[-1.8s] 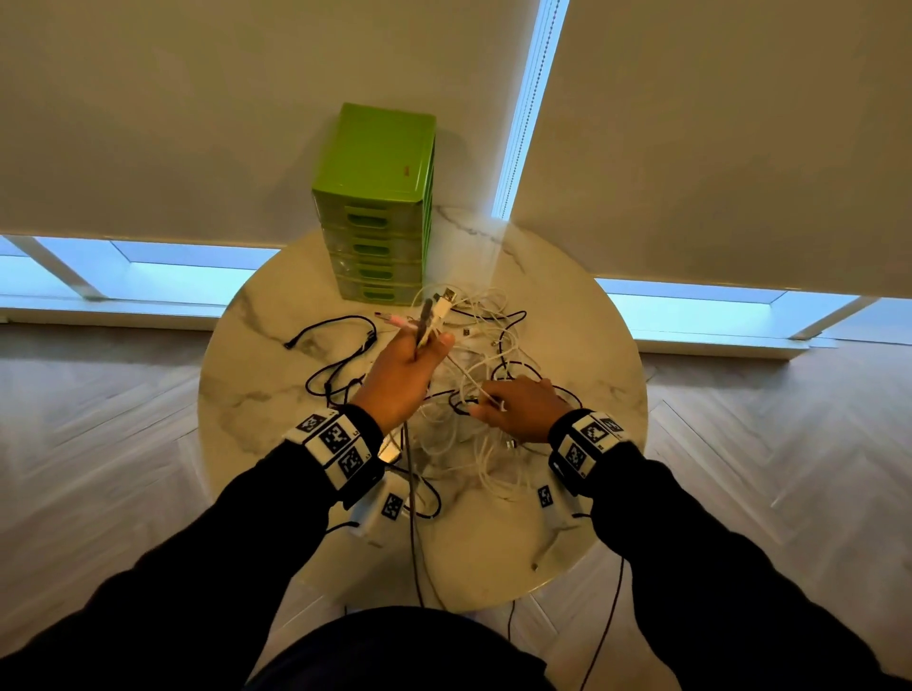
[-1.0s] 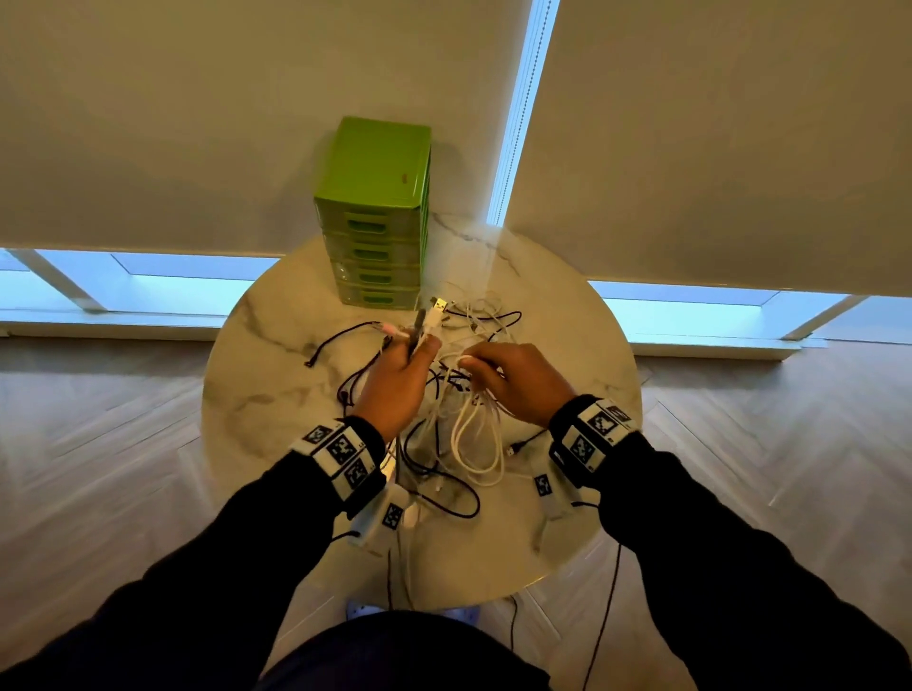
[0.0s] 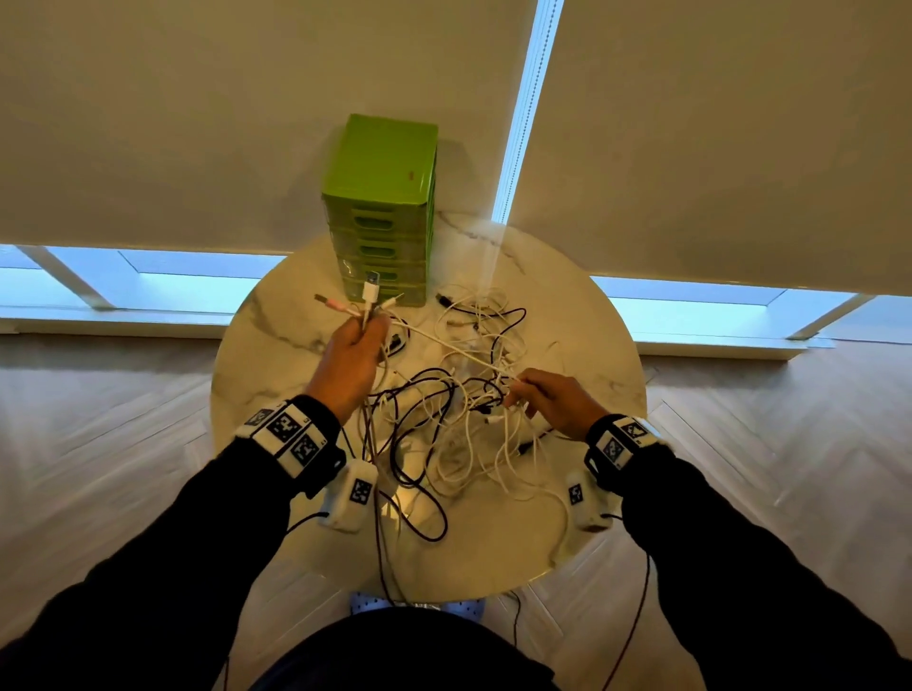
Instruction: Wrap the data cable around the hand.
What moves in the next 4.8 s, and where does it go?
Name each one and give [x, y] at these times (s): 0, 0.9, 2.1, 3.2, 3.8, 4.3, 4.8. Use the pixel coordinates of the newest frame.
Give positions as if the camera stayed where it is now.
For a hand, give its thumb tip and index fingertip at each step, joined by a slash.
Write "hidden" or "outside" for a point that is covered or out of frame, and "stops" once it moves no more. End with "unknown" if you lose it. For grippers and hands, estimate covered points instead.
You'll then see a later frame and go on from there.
bundle of data cables: [370, 325] [465, 346] [662, 476] [607, 425] [608, 438] [577, 403] [542, 390]
white data cable: [484, 365] [555, 350] [691, 510] [642, 463] hidden hidden hidden
left hand: [386, 310]/[388, 338] [485, 336]/[487, 354] [701, 448]/[697, 478] [627, 390]/[647, 423] [638, 393]/[632, 410] [592, 347]/[603, 371] [563, 325]/[555, 333]
right hand: [513, 385]/[511, 401] [539, 393]/[537, 384] [663, 523]/[662, 519] [616, 466]/[609, 465] [567, 507]/[580, 449] [577, 418]/[563, 444] [603, 501]/[623, 510]

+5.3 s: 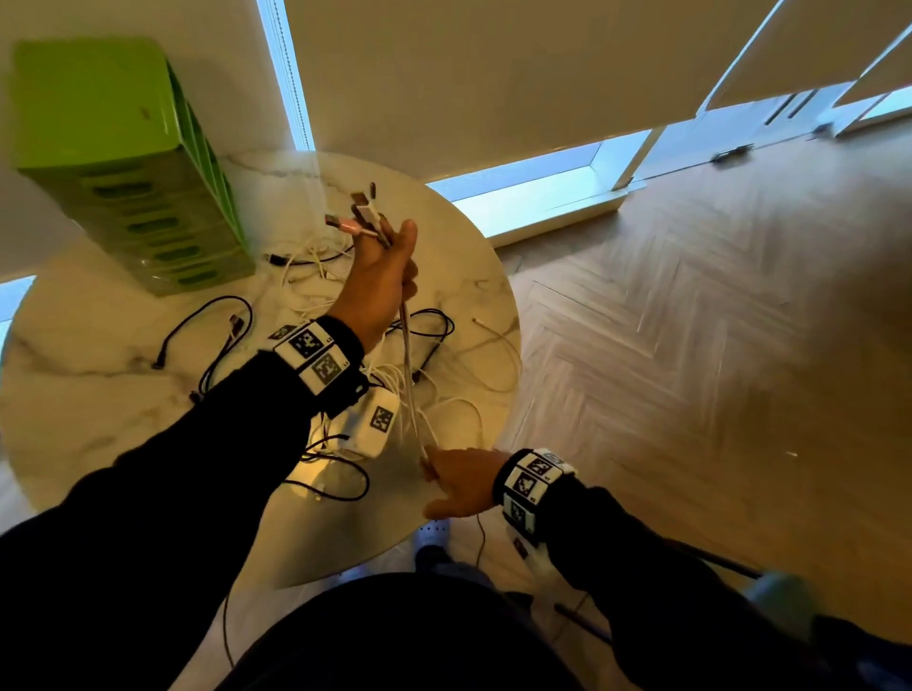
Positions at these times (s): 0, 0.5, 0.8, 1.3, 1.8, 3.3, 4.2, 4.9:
bundle of data cables: [403, 316] [400, 357] [380, 360] [352, 356] [294, 376] [209, 364] [246, 352] [112, 362]
white data cable: [499, 370] [499, 370] [486, 297] [361, 286] [295, 361] [229, 346] [219, 352] [198, 340]
left hand: [409, 228]/[397, 238] [410, 287]/[401, 299] [381, 300]/[380, 315] [329, 278]/[322, 306] [220, 294]/[265, 334] [156, 256]/[187, 299] [245, 268]/[266, 296] [28, 232]/[78, 257]
right hand: [423, 513]/[434, 482] [505, 344]/[522, 330] [486, 329]/[491, 323] [348, 308]/[334, 308] [325, 369]/[349, 407] [331, 349]/[357, 358] [274, 339]/[291, 350] [362, 304]/[388, 335]

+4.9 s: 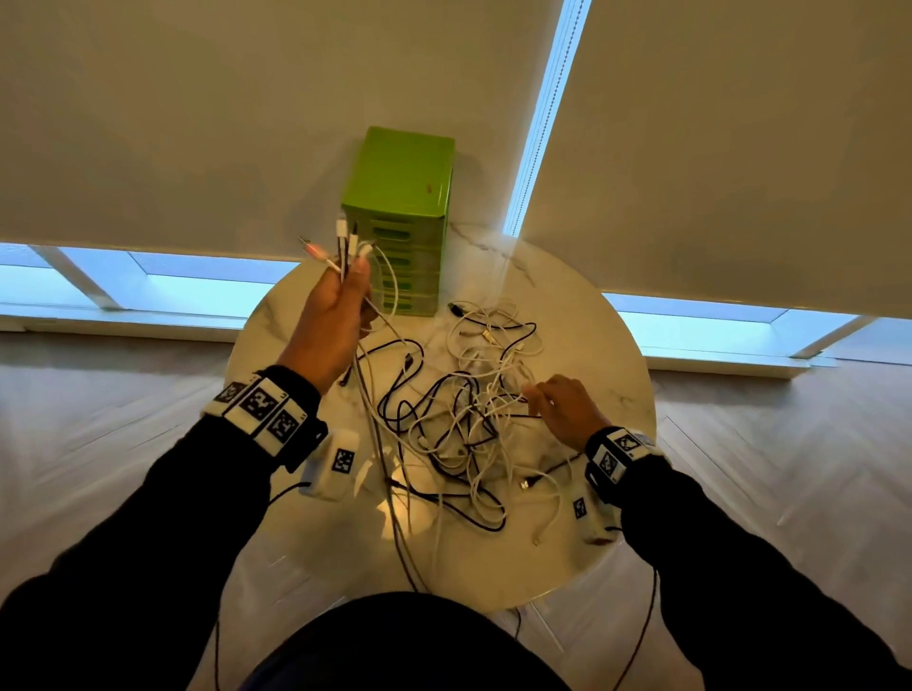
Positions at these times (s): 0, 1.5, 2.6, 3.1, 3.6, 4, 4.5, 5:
bundle of data cables: [358, 356] [583, 470] [571, 465] [535, 411] [507, 412] [494, 409] [501, 427] [504, 424]
white data cable: [463, 378] [685, 522] [586, 515] hidden hidden hidden hidden hidden
black USB cable: [520, 420] [520, 420] [520, 420] [520, 420] [520, 420] [520, 420] [556, 419] [602, 395]
left hand: [360, 256]/[376, 280] [623, 401]/[627, 430] [595, 375]/[602, 397] [554, 364]/[547, 362] [546, 329]/[523, 320] [514, 341]/[495, 341] [517, 368]/[504, 371] [518, 371]/[500, 379]
right hand: [524, 380]/[532, 415] [658, 595]/[695, 576] [582, 551]/[613, 460] [625, 465]/[634, 488] [473, 549]/[498, 534] [573, 444]/[576, 446] [556, 472]/[546, 465] [600, 337]/[587, 333]

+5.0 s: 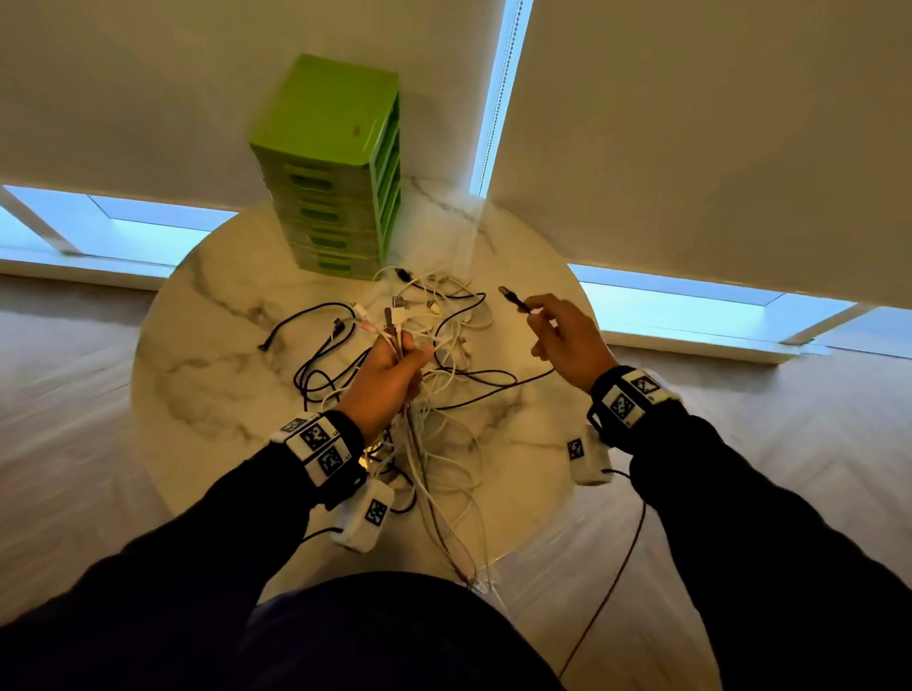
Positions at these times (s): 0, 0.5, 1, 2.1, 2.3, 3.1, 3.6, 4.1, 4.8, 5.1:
bundle of data cables: [408, 406] [366, 381] [356, 382] [313, 389] [297, 370] [289, 389] [239, 360] [284, 371] [297, 361] [368, 374]
black USB cable: [520, 380] [455, 395] [416, 403] [384, 416] [357, 411] [366, 401] [301, 401] [334, 309] [385, 327] [468, 408]
left hand: [430, 348]/[408, 356] [379, 305]/[369, 330] [353, 309]/[384, 331] [317, 303]/[337, 340] [275, 271]/[290, 311] [301, 294]/[329, 343] [226, 252]/[237, 286] [309, 315]/[316, 303] [323, 287]/[317, 311] [413, 315]/[391, 339]
right hand: [535, 315]/[523, 310] [402, 376]/[401, 392] [365, 371]/[364, 390] [315, 363]/[319, 389] [340, 387]/[352, 430] [298, 345]/[291, 368] [390, 423]/[403, 438] [375, 333]/[369, 358] [426, 349]/[426, 377] [538, 427]/[526, 426]

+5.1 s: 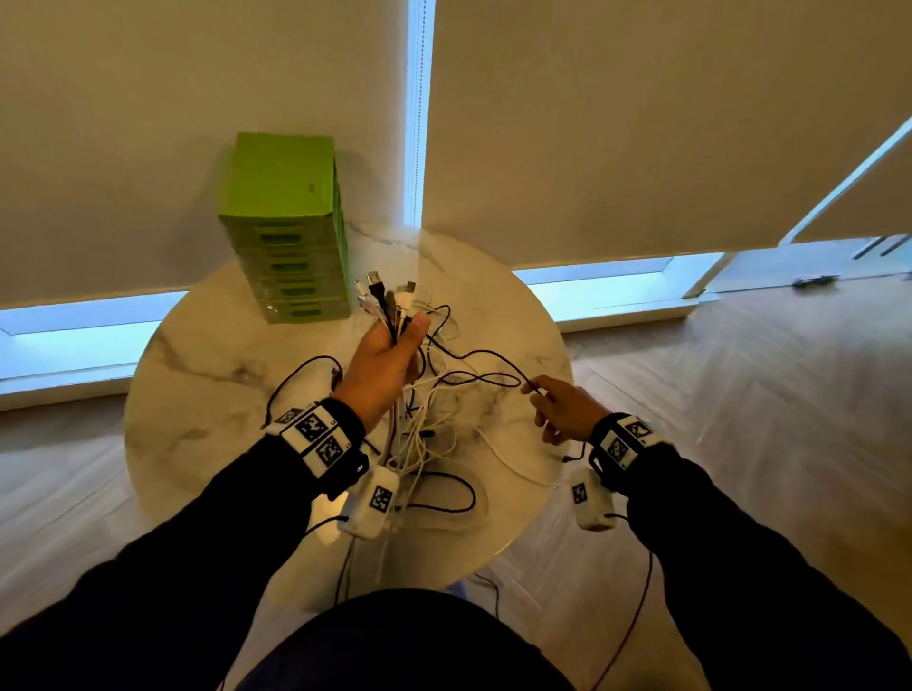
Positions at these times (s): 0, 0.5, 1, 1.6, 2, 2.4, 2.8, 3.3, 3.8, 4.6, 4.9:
bundle of data cables: [398, 373] [501, 412] [471, 401] [436, 398] [426, 394] [424, 385] [413, 368] [424, 374] [466, 379] [436, 319] [417, 342]
black USB cable: [499, 363] [577, 440] [579, 404] [492, 394] [511, 460] [476, 459] [441, 466] [465, 486] [483, 491] [484, 359] [451, 417]
left hand: [423, 316]/[410, 340] [545, 365]/[520, 386] [490, 330]/[496, 358] [456, 328]/[471, 355] [440, 319]/[445, 343] [444, 321]/[458, 342] [420, 329]/[396, 301] [426, 307]/[422, 319] [472, 320]/[477, 368] [387, 227]/[376, 247] [407, 256]/[390, 265]
right hand: [533, 394]/[522, 397] [543, 448]/[568, 382] [590, 453]/[605, 455] [485, 397]/[497, 410] [542, 502]/[556, 497] [409, 407]/[411, 385] [411, 377]/[401, 375] [417, 389]/[425, 406] [450, 399]/[461, 407] [552, 441]/[557, 434] [446, 531]/[466, 508]

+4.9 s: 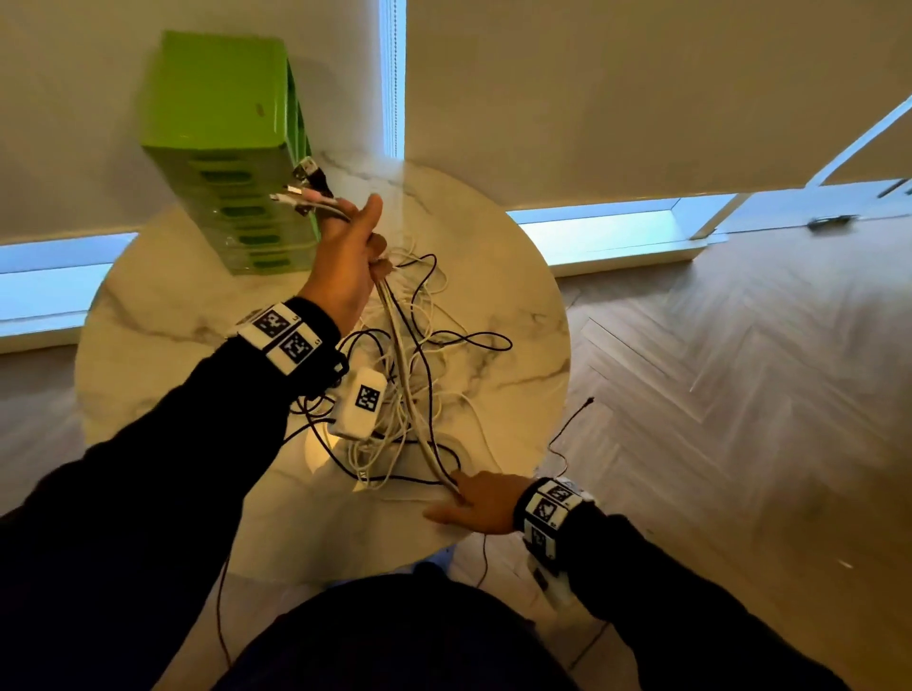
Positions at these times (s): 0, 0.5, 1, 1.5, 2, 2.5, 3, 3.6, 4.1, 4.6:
bundle of data cables: [392, 306] [365, 329] [369, 360] [384, 384] [384, 374] [337, 375] [316, 388] [314, 393] [223, 341] [274, 368]
black USB cable: [430, 392] [479, 391] [457, 407] [461, 419] [466, 424] [416, 428] [396, 457] [395, 462] [359, 455] [342, 474]
white USB cable: hidden hidden [430, 353] [426, 360] [432, 305] [379, 337] [356, 364] [355, 390] [333, 394] [344, 300]
left hand: [374, 203]/[354, 215] [356, 238]/[340, 252] [358, 278]/[345, 294] [391, 314]/[375, 331] [381, 294]/[380, 303] [337, 295]/[330, 311] [319, 303]/[327, 302] [298, 303]/[314, 324] [98, 229]/[161, 267] [249, 264]/[285, 308]
right hand: [426, 509]/[449, 478] [445, 363]/[445, 382] [449, 362]/[453, 361] [442, 373]/[441, 362] [438, 247]/[430, 221] [375, 333]/[371, 350] [329, 319]/[323, 324] [312, 337]/[312, 332] [376, 409]/[415, 452] [374, 284]/[387, 318]

